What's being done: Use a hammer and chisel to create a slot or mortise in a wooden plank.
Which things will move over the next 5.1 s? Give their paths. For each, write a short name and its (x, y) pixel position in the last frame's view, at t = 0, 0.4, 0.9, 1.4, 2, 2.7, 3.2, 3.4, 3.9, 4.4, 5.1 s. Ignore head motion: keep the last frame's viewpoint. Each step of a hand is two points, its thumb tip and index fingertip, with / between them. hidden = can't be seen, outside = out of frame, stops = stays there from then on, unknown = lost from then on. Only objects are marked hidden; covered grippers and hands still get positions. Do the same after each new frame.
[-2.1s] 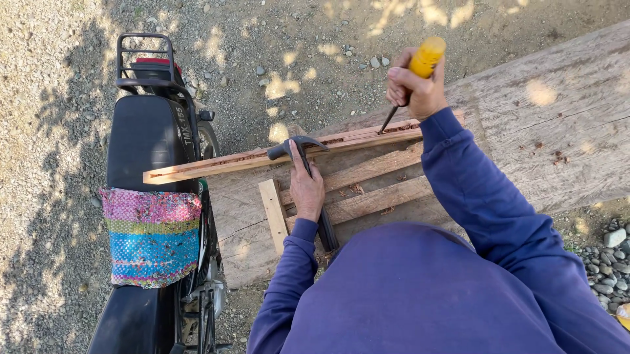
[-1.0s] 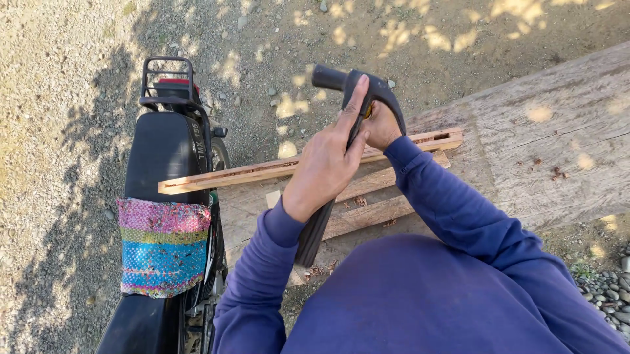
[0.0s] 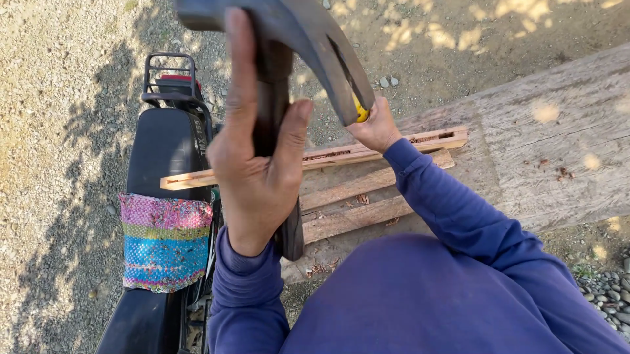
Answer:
black claw hammer: (274, 103) (317, 159) (326, 153) (305, 192) (319, 195) (323, 210) (320, 196) (321, 198) (320, 202) stops
yellow-handled chisel: (361, 114) (358, 108) (355, 113) (352, 114) (338, 132) (326, 160) (392, 105) (336, 141) (330, 160) (325, 165) (324, 164)
left hand: (313, 116)/(266, 50) (347, 136)/(331, 77) (344, 122)/(314, 68) (307, 170)/(283, 145) (320, 172)/(299, 151) (328, 183)/(320, 181) (322, 173)/(300, 152) (324, 176)/(307, 160) (326, 179)/(315, 178) stops
right hand: (340, 118)/(346, 111) (338, 117)/(339, 98) (337, 115)/(343, 101) (332, 113)/(339, 112) (308, 133)/(319, 123) (301, 171)/(302, 160) (365, 95)/(374, 91) (315, 146)/(317, 139) (307, 177)/(309, 164) (304, 180)/(303, 164) (302, 181)/(304, 165)

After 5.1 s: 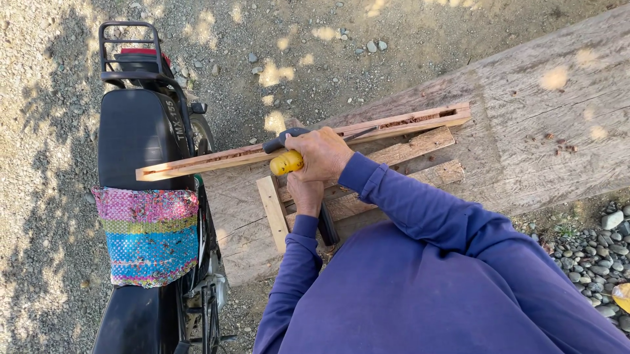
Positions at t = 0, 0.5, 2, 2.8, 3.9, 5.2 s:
black claw hammer: (313, 189) (303, 180) (308, 186) (188, 236) (311, 196) (311, 183)
yellow-handled chisel: (315, 151) (339, 111) (338, 118) (334, 122) (315, 147) (336, 156)
left hand: (321, 166)/(307, 159) (303, 156)/(276, 135) (327, 166)/(302, 102) (205, 201)/(117, 175) (309, 165)/(295, 155) (314, 156)/(281, 137)
right hand: (293, 171)/(294, 153) (313, 118)/(322, 116) (321, 125)/(320, 109) (304, 130)/(317, 116) (293, 160)/(296, 142) (318, 176)/(316, 159)

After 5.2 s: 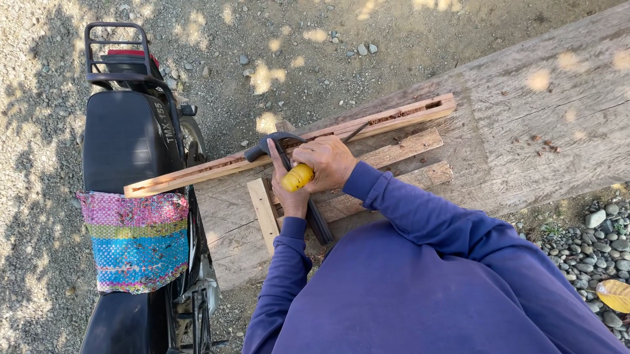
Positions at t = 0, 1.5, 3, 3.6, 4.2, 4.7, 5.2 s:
black claw hammer: (296, 187) (295, 187) (294, 185) (294, 183) (299, 184) (284, 177) (317, 182)
yellow-handled chisel: (320, 160) (326, 171) (357, 188) (377, 108) (375, 92) (374, 99) (385, 100)
left hand: (299, 160)/(265, 141) (292, 160)/(263, 141) (289, 161)/(261, 142) (290, 159)/(261, 138) (294, 160)/(262, 139) (281, 145)/(241, 115) (358, 158)/(350, 92)
right hand: (303, 181)/(299, 164) (309, 193)/(306, 179) (336, 206)/(347, 202) (350, 114)/(359, 117) (354, 88)/(364, 91) (352, 100)/(360, 104) (367, 83)/(365, 75)

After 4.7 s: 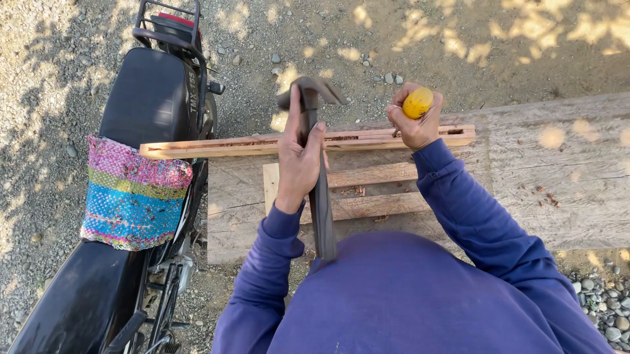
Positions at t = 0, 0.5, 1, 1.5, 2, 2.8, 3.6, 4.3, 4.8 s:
black claw hammer: (315, 157) (362, 159) (366, 153) (362, 153) (339, 169) (327, 140) (322, 128) (304, 182) (307, 180)
yellow-handled chisel: (412, 110) (416, 117) (410, 117) (405, 117) (399, 118) (390, 104) (394, 114) (382, 115) (354, 120)
left hand: (321, 127)/(293, 88) (408, 145)/(422, 80) (407, 125)/(426, 70) (396, 124)/(418, 60) (378, 135)/(389, 74) (365, 136)/(337, 48) (368, 132)/(302, 49) (308, 154)/(280, 129) (311, 158)/(285, 133)
right hand: (391, 106)/(398, 111) (404, 98)/(402, 91) (429, 82)/(406, 74) (406, 87)/(401, 75) (377, 107)/(379, 102) (372, 115)/(371, 103) (369, 114)/(372, 114) (361, 113)/(372, 116) (328, 123)/(340, 114)

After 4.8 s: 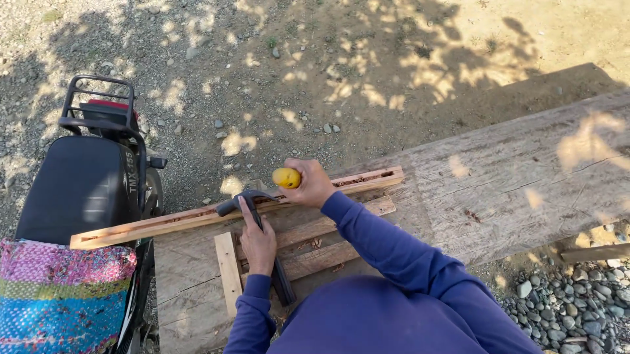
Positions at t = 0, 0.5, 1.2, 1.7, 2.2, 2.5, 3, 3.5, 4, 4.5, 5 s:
black claw hammer: (264, 243) (268, 247) (267, 239) (268, 247) (261, 254) (248, 248) (271, 252) stops
yellow-handled chisel: (300, 181) (282, 197) (290, 201) (289, 188) (300, 190) (299, 190) (347, 150) (408, 143) (404, 152) (397, 156) (386, 149)
left hand: (265, 220)/(236, 199) (270, 219)/(245, 203) (269, 216)/(241, 195) (257, 219)/(227, 202) (253, 218)/(238, 195) (240, 214)/(215, 192) (270, 221)/(242, 198) (273, 223)/(246, 203) stops
right hand: (277, 186)/(287, 177) (257, 205)/(264, 194) (271, 213)/(275, 199) (265, 194)/(272, 185) (272, 199)/(275, 188) (274, 201)/(276, 190) (329, 143)/(336, 136) (405, 124)/(413, 129) (404, 134)/(411, 140) (393, 138)/(398, 143) (372, 135)/(380, 138)

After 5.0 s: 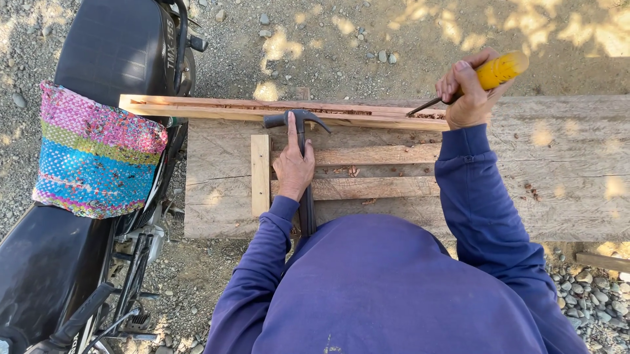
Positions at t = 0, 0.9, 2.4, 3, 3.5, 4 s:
black claw hammer: (302, 167) (298, 140) (424, 57) (394, 90) (396, 106) hidden
yellow-handled chisel: (471, 84) (428, 69) (425, 74) (428, 70) (425, 74) (422, 78)
left hand: (307, 143)/(285, 114) (316, 109)/(295, 61) (473, 23)/outside (437, 67)/outside (438, 81)/(468, 25) unknown
right hand: (461, 61)/(468, 68) (404, 52)/(416, 59) (400, 61)/(407, 58) (406, 57)/(411, 49) (398, 65)/(403, 60) (398, 66)/(407, 64)

